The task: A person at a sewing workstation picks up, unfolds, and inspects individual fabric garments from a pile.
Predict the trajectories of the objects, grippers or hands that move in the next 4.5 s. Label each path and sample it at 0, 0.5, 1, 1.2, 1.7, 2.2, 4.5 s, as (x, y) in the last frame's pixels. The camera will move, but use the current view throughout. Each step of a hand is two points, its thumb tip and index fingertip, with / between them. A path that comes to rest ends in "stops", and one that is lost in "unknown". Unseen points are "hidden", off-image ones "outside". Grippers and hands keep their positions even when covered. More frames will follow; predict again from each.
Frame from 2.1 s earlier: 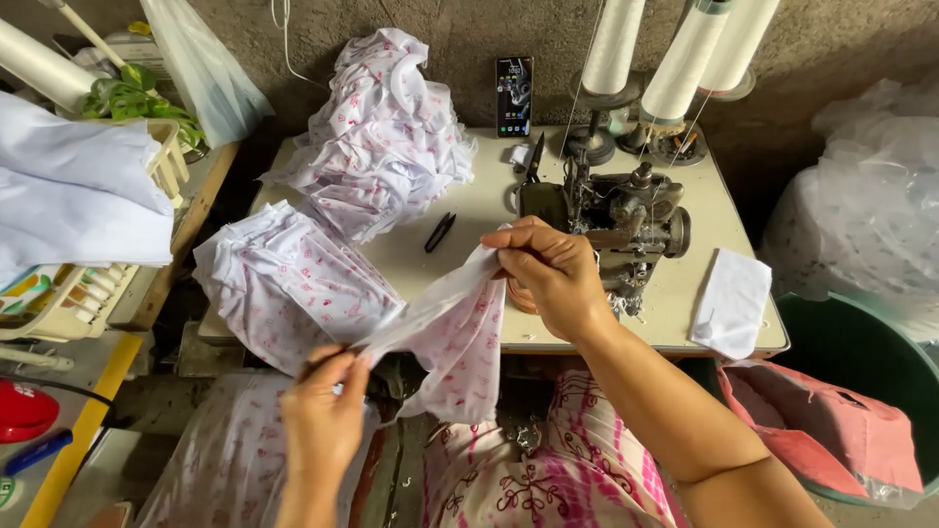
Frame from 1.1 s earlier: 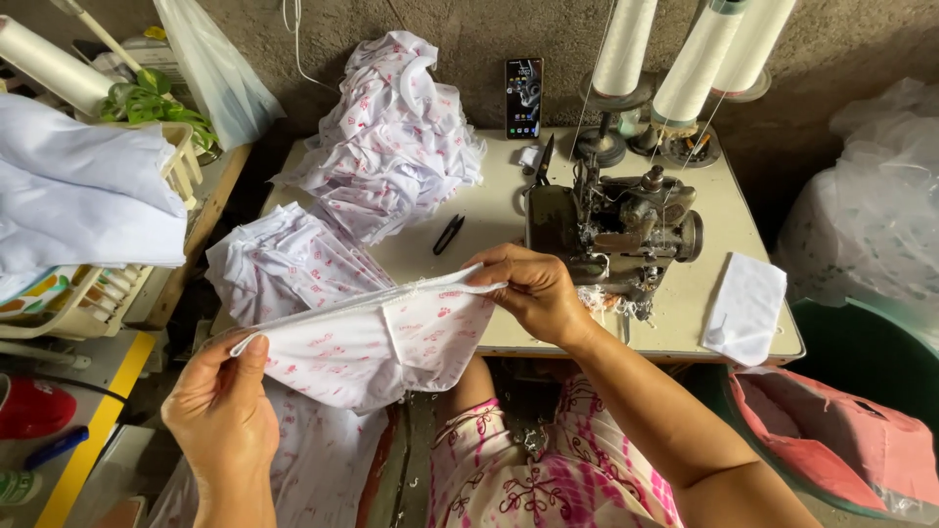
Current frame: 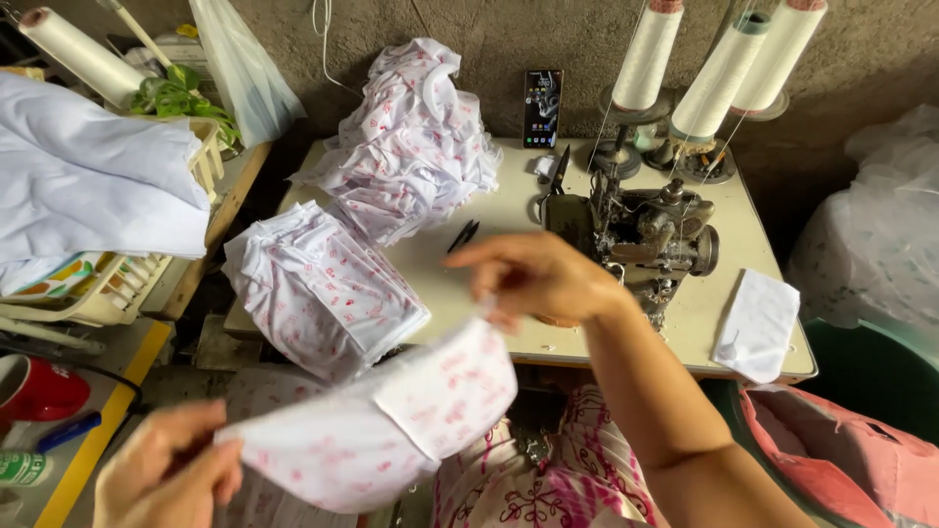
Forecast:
white pink-print baby pants: (384, 418) (236, 217) (324, 305) (323, 305) (326, 303) (334, 300) (304, 286)
left hand: (245, 456)/(234, 412) (108, 327)/(113, 326) (301, 388)/(292, 383) (314, 400)/(309, 391) (278, 283)/(240, 252) (241, 219)/(219, 221) (557, 143)/(526, 111)
right hand: (485, 305)/(452, 265) (353, 196)/(337, 199) (414, 296)/(403, 302) (420, 315)/(408, 319) (427, 324)/(418, 313) (431, 320)/(423, 308) unknown

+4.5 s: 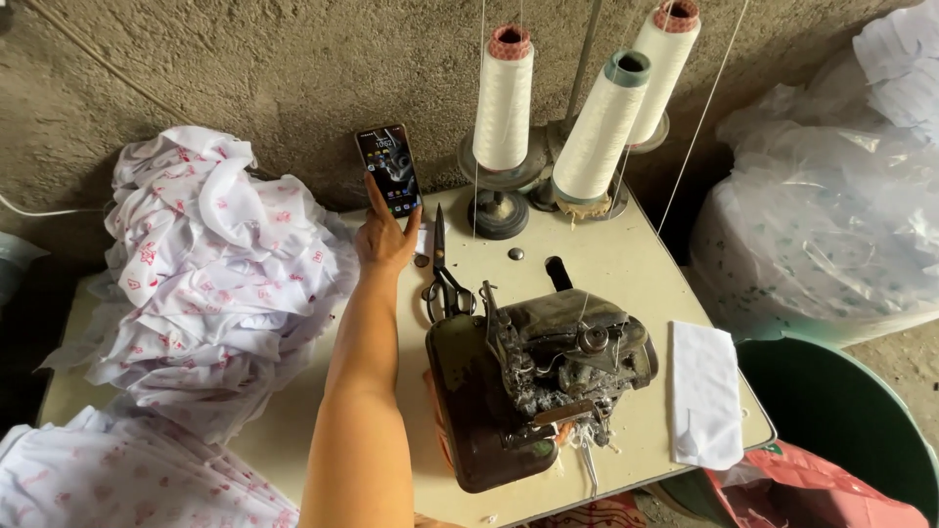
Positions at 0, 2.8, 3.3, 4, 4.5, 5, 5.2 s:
white pink-print baby pants: hidden hidden hidden (236, 463) outside outside outside
left hand: (417, 207)/(366, 176) (373, 228)/(376, 173) (376, 224)/(377, 171) (86, 460)/outside outside outside outside

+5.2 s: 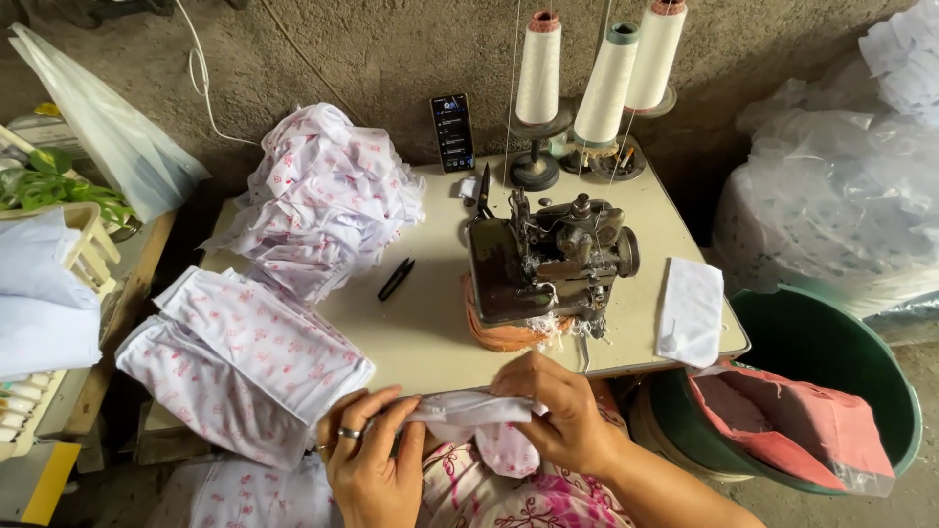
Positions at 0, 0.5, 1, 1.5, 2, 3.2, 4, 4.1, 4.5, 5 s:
white pink-print baby pants: (477, 421) (482, 446) (497, 428) (457, 404) (463, 416) (489, 408) (447, 415) (447, 415) (419, 426) (405, 446)
left hand: (406, 407)/(414, 399) (435, 433)/(427, 425) (460, 429)/(436, 422) (381, 400)/(380, 395) (413, 433)/(396, 419) (496, 392)/(480, 382) (449, 371)/(444, 356) (447, 371)/(442, 359) (398, 373)/(395, 359) (331, 430)/(329, 411)
right hand: (504, 406)/(503, 394) (529, 447)/(502, 400) (526, 407)/(521, 391) (516, 399)/(520, 384) (528, 382)/(510, 381) (498, 365)/(487, 364) (474, 416)/(481, 402) (473, 419)/(478, 405) (469, 428)/(465, 419) (484, 441)/(492, 442)

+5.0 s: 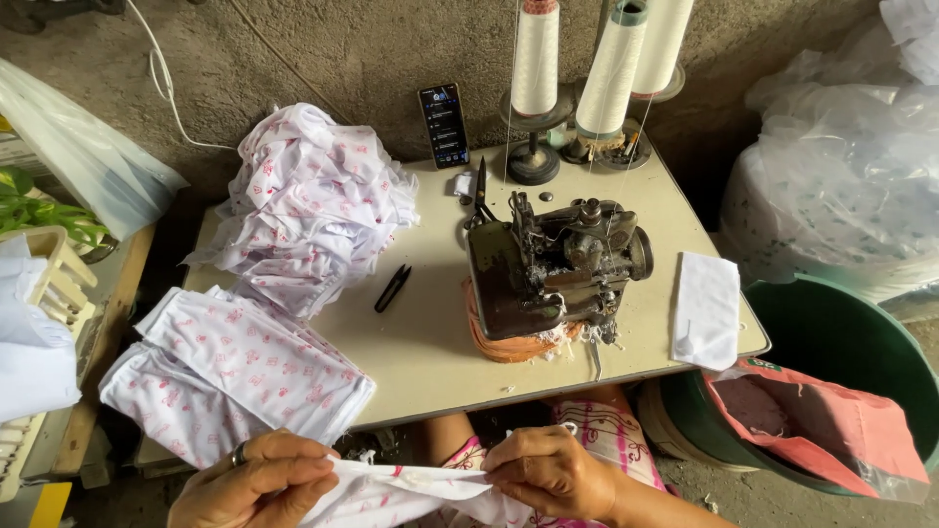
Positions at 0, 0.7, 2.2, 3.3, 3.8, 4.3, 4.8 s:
white pink-print baby pants: (411, 494) (426, 456) (521, 401) (531, 405) (528, 402) (529, 401) (526, 391)
left hand: (329, 480)/(325, 463) (363, 428)/(359, 419) (526, 316)/(521, 303) (530, 326)/(540, 295) (539, 327)/(542, 295) (539, 327)/(541, 296) (533, 326)/(538, 301)
right hand: (497, 481)/(505, 481) (498, 452)/(507, 451) (535, 446)/(548, 457) (557, 441)/(556, 433) (545, 435)/(547, 428) (544, 427)/(550, 426) (523, 361)/(521, 359)

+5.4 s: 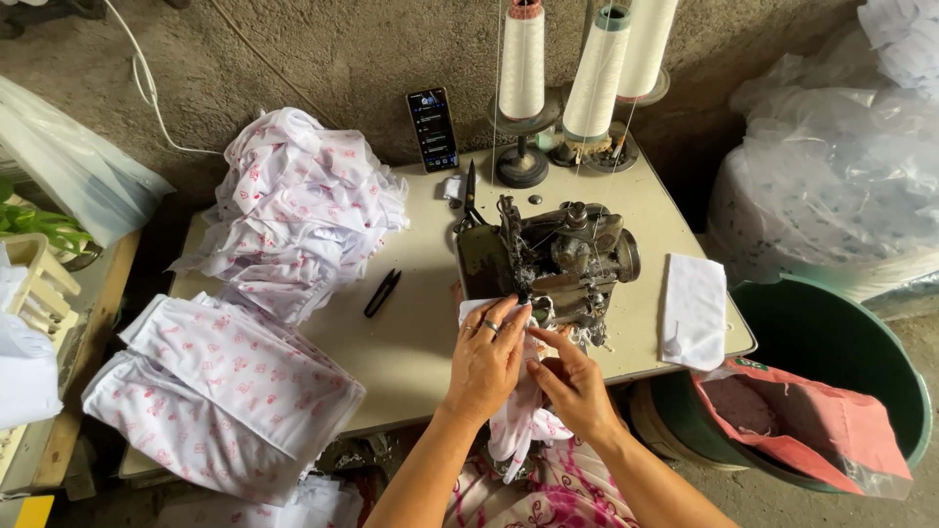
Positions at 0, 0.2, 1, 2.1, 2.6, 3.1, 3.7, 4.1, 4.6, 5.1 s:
white pink-print baby pants: (516, 403) (516, 403) (521, 405) (522, 406) (522, 406) (526, 397) (527, 381) (519, 370) (512, 353) (507, 326)
left hand: (519, 328)/(528, 304) (528, 335)/(526, 302) (529, 330)/(530, 301) (529, 328)/(529, 303) (530, 330)/(529, 304) (532, 330)/(533, 311) (536, 334)/(525, 322) (533, 335)/(526, 319) (530, 327)/(489, 266) (543, 375)/(483, 347)
right hand: (531, 365)/(530, 334) (529, 398)/(529, 377) (533, 439)/(539, 425) (537, 447)/(543, 445) (543, 442)/(541, 426) (545, 442)/(550, 445) (541, 402)/(538, 395) (538, 372)/(532, 372) (535, 350)/(536, 358) (545, 392)/(543, 388)

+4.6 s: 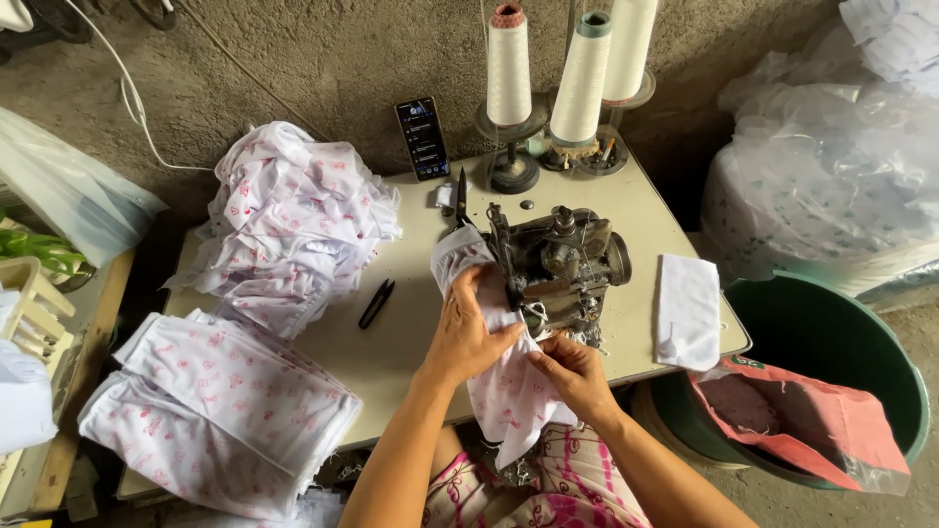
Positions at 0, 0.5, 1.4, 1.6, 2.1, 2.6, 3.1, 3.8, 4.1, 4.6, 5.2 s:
white pink-print baby pants: (506, 359) (500, 332) (512, 350) (505, 356) (511, 357) (515, 355) (525, 352) (500, 354) (493, 352) (501, 333) (503, 356)
left hand: (523, 332)/(481, 273) (536, 380)/(476, 354) (502, 431)/(512, 425) (481, 448)/(479, 445) (593, 460)/(587, 455) (600, 474)/(610, 450) (500, 366)/(491, 347) (459, 368)/(498, 342) (471, 358)/(466, 369) (527, 344)/(513, 318) (530, 346)/(524, 319)
right hand: (530, 356)/(531, 363) (540, 398)/(538, 393) (558, 448)/(544, 423) (583, 445)/(569, 432) (595, 443)/(594, 426) (606, 460)/(603, 447) (656, 412)/(654, 377) (603, 453)/(599, 438) (574, 453)/(569, 431) (600, 460)/(601, 462) (551, 450)/(549, 435)

